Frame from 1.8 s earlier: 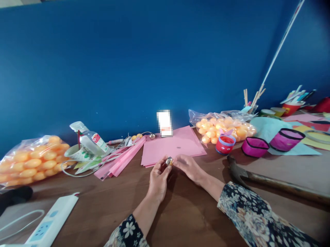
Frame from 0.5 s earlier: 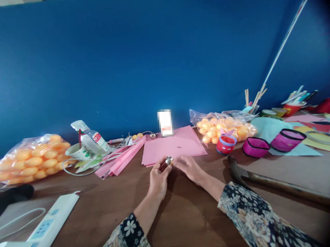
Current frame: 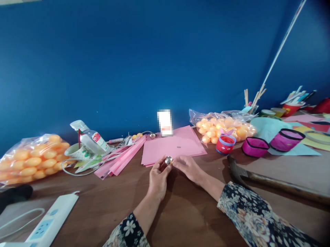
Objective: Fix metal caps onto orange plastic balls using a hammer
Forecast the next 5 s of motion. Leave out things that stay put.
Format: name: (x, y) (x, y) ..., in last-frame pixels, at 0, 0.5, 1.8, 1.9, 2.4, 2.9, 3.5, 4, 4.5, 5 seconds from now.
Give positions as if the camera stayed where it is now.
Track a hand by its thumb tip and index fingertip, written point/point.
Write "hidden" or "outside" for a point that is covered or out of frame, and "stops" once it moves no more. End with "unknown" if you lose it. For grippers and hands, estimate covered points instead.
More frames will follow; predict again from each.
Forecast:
right hand: (172, 162)/(173, 165) (173, 163)/(173, 165) (173, 162)/(173, 165) (173, 162)/(173, 166) (172, 163)/(173, 165) (172, 162)/(173, 165) (172, 162)/(173, 166) (172, 162)/(173, 165) (172, 163)/(173, 164) (172, 162)/(171, 158)

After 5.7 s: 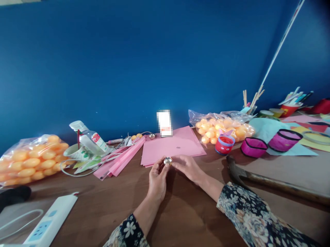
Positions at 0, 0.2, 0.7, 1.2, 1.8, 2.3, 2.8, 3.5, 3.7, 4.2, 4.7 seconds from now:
right hand: (172, 163)/(169, 159) (172, 164)/(169, 159) (172, 163)/(169, 159) (172, 162)/(170, 158) (171, 165)/(169, 159) (172, 165)/(169, 159) (172, 162)/(168, 156) (176, 156)/(172, 159) (174, 159)/(171, 158) (173, 162)/(169, 157) (174, 162)/(169, 158)

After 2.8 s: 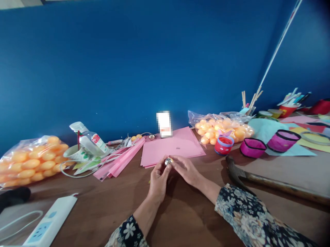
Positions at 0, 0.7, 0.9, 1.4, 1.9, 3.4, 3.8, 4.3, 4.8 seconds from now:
right hand: (172, 163)/(168, 157) (176, 157)/(171, 160) (174, 159)/(170, 159) (172, 163)/(169, 157) (173, 162)/(168, 158) (171, 166)/(168, 158) (172, 164)/(168, 157) stops

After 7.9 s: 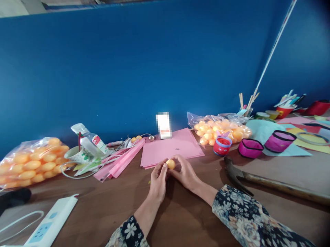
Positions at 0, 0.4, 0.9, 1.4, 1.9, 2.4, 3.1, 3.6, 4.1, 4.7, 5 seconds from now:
right hand: (169, 170)/(171, 160) (169, 170)/(171, 160) (169, 169)/(172, 159) (172, 167)/(171, 158) (170, 169)/(168, 162) (169, 167)/(167, 161) (173, 162)/(170, 159) (173, 162)/(171, 162) (172, 161)/(170, 161) (174, 160)/(172, 156) (176, 163)/(170, 161)

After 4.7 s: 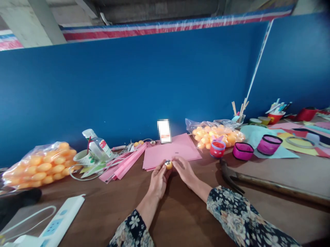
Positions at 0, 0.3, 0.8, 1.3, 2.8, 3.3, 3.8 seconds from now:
right hand: (174, 161)/(172, 158) (175, 164)/(170, 162) (171, 170)/(168, 159) (173, 169)/(171, 160) (172, 168)/(170, 160) (173, 169)/(171, 160) (173, 171)/(173, 163)

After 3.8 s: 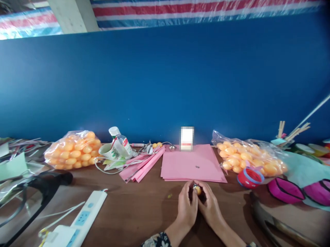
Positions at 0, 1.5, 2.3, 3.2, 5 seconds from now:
orange ball with metal cap: (197, 189) (199, 188) (209, 202) (207, 195) (196, 177)
left hand: (194, 190)/(194, 181) (199, 193)/(194, 181) (204, 208)/(200, 195) (202, 196)/(199, 188) (197, 182)/(192, 172)
right hand: (195, 193)/(196, 183) (203, 193)/(200, 182) (219, 210)/(213, 195) (215, 202)/(210, 189) (199, 180)/(196, 173)

